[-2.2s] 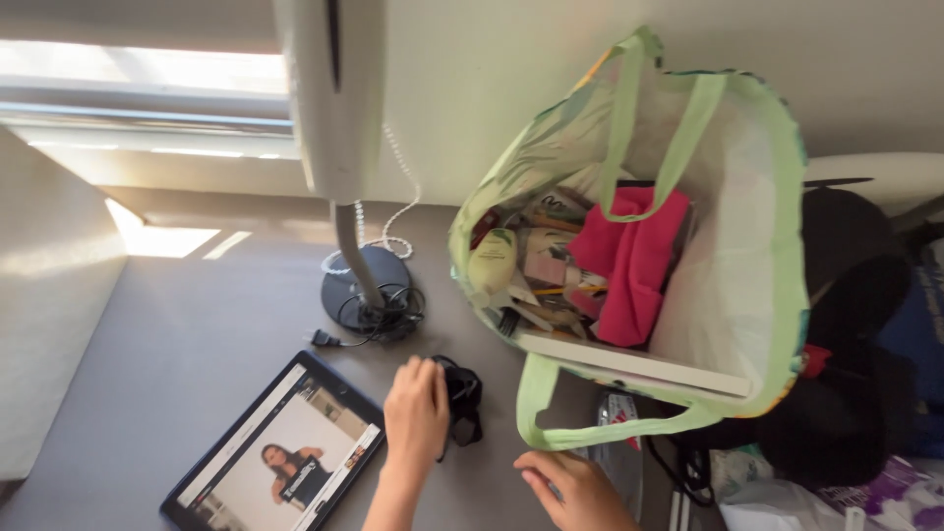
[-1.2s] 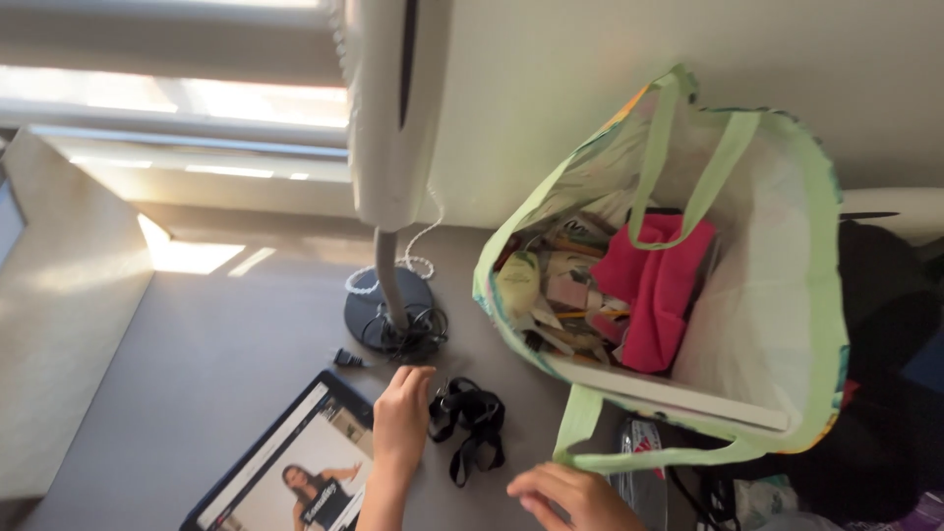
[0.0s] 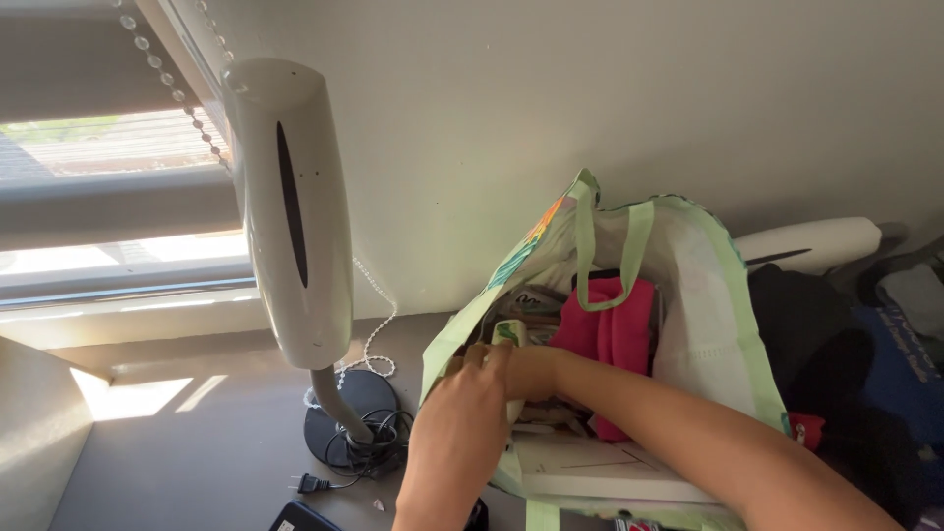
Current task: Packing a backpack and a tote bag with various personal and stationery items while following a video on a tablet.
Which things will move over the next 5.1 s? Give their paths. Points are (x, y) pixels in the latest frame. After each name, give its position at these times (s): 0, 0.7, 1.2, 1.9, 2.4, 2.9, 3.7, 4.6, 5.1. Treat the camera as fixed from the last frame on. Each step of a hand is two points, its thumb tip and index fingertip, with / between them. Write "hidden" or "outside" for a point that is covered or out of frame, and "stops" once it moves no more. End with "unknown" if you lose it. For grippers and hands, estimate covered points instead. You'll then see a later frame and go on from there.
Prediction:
cream lotion bottle: (509, 351) (524, 412) (452, 490) (529, 509) (517, 506) stops
small white bottle with blue label: hidden hidden hidden hidden (557, 389) outside outside hidden hidden
pale pink tube with gold cap: hidden hidden hidden hidden (538, 328) outside outside hidden hidden
left hand: (494, 405)/(499, 345) (523, 420)/(462, 333) (475, 487)/(451, 462) (537, 501)/(534, 474) outside outside outside (591, 514)/(571, 503) (593, 506)/(559, 512)
right hand: (512, 393)/(486, 393) (518, 468)/(502, 364) (481, 403)/(482, 365) (469, 384)/(478, 368) (540, 492)/(536, 388) outside outside (487, 336)/(484, 330) (479, 355)/(461, 340)

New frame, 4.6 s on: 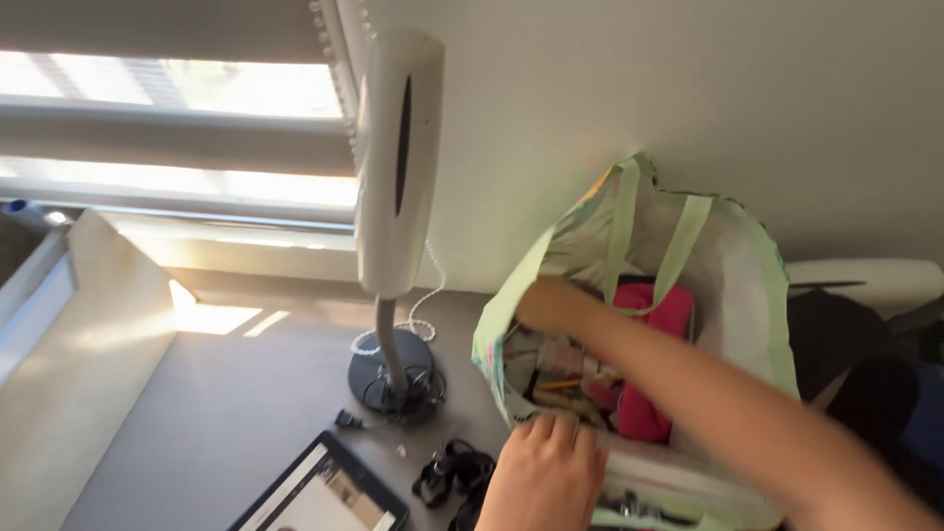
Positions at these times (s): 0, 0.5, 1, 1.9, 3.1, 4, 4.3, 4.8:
red container: hidden hidden hidden (523, 323) outside (576, 478) (568, 480) (571, 484)
left hand: (598, 462)/(581, 450) (600, 464)/(568, 464) (590, 454)/(570, 458) (580, 443)/(578, 421) outside outside outside outside
right hand: (525, 312)/(523, 308) (514, 332)/(499, 317) (498, 325)/(484, 315) (527, 320)/(524, 317) outside (570, 496)/(581, 469) (569, 494)/(575, 462) outside

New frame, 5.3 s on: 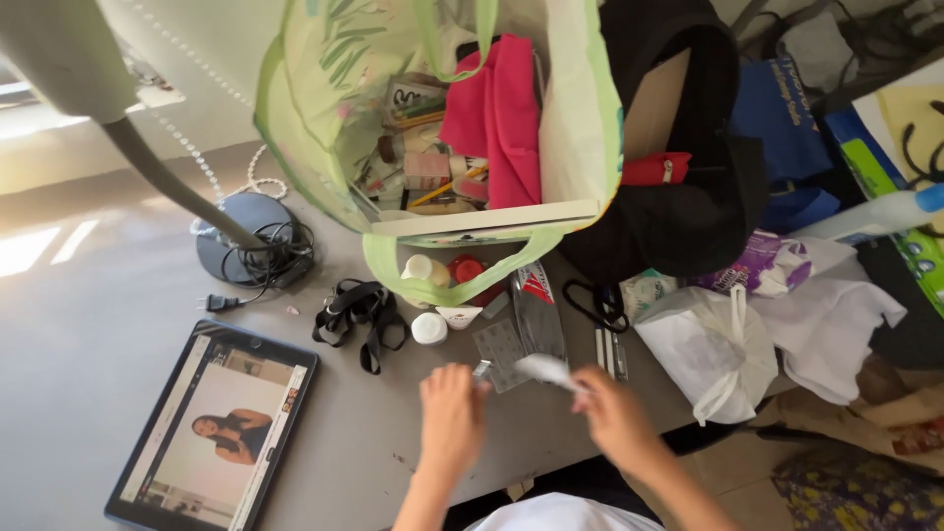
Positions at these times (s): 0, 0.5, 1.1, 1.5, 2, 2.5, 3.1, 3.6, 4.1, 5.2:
white plastic spoon: (549, 372) (662, 373) (816, 330) outside outside outside hidden hidden hidden hidden
left hand: (483, 385)/(472, 382) (580, 348)/(575, 334) (809, 318)/(823, 307) outside outside outside outside (846, 152)/(863, 98) (326, 175)/(326, 142) (340, 198)/(334, 156)
right hand: (576, 397)/(565, 381) (665, 400)/(647, 401) (833, 356)/(801, 356) outside outside outside outside (829, 136)/(797, 102) (422, 83)/(418, 71) (391, 155)/(387, 149)

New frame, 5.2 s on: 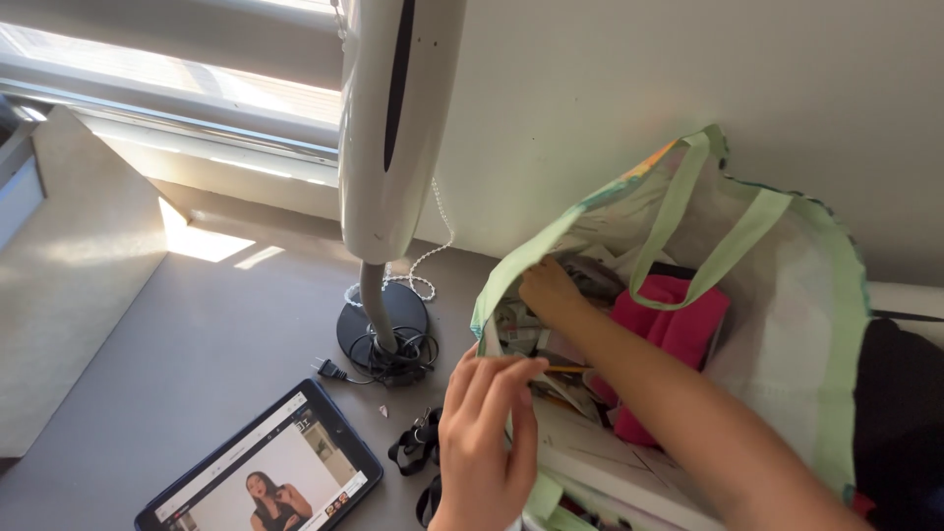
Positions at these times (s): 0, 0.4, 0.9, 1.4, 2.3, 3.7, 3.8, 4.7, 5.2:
clear bottle with brown cap: hidden (563, 308) outside (451, 529) (474, 456) stops
bright pink cloth: (664, 332) (664, 332) (664, 332) (664, 332) (658, 357) outside outside outside outside
left hand: (518, 397)/(535, 363) (555, 417)/(547, 372) outside/(379, 502) outside/(439, 503) (484, 500)/(443, 447) outside outside outside outside
right hand: (536, 299)/(534, 292) (580, 325)/(552, 290) outside (548, 389)/(545, 367) (643, 311)/(644, 305) outside outside outside outside

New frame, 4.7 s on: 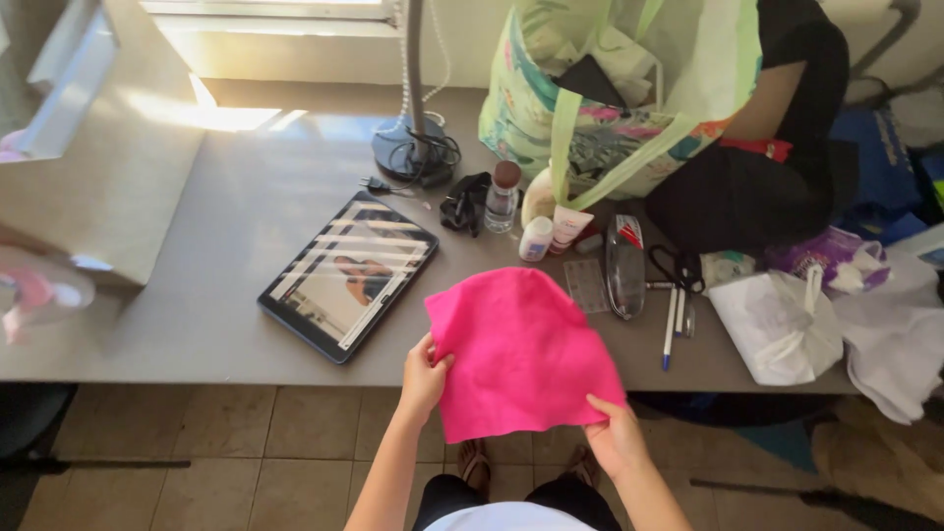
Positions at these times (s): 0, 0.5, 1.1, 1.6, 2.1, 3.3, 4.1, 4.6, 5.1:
bright pink cloth: (519, 354) (507, 348) (507, 350) (506, 346) (510, 359) (503, 347) (500, 346) (428, 347) (428, 347)
left hand: (453, 354)/(451, 328) (491, 347)/(483, 302) (475, 349)/(456, 303) (476, 347)/(467, 306) (447, 371)/(458, 338) (505, 360)/(506, 316) (532, 368)/(530, 322) (590, 355)/(605, 312) (848, 401)/(882, 376)
right hand: (597, 388)/(593, 369) (541, 373)/(539, 342) (551, 367)/(571, 323) (538, 353)/(543, 313) (573, 371)/(579, 339) (513, 366)/(519, 325) (545, 363)/(554, 323) (611, 353)/(626, 313) (838, 367)/(883, 326)

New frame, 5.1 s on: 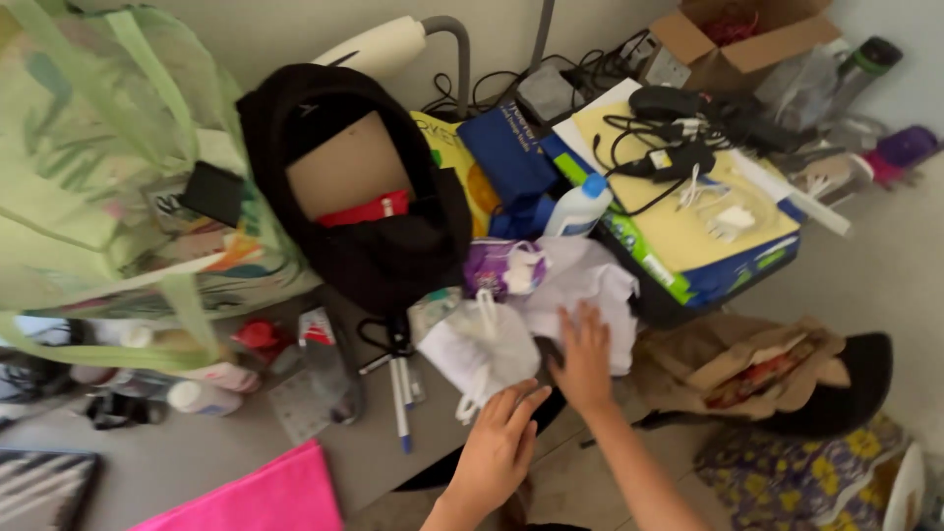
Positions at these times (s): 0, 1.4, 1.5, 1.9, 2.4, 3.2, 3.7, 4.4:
bright pink cloth: (265, 499) (265, 499) (265, 499) (265, 499) (265, 499) (265, 499) (248, 475) (264, 447)
white cloth: (587, 295) outside outside outside outside (254, 530) outside outside
left hand: (528, 427)/(542, 389) outside outside outside outside outside outside (250, 526)/(222, 483)
right hand: (556, 355)/(563, 308) (317, 449)/(315, 443) (286, 464)/(294, 453) (230, 529)/(217, 466) outside (289, 508)/(285, 457) (284, 501)/(277, 481) (250, 522)/(222, 480)

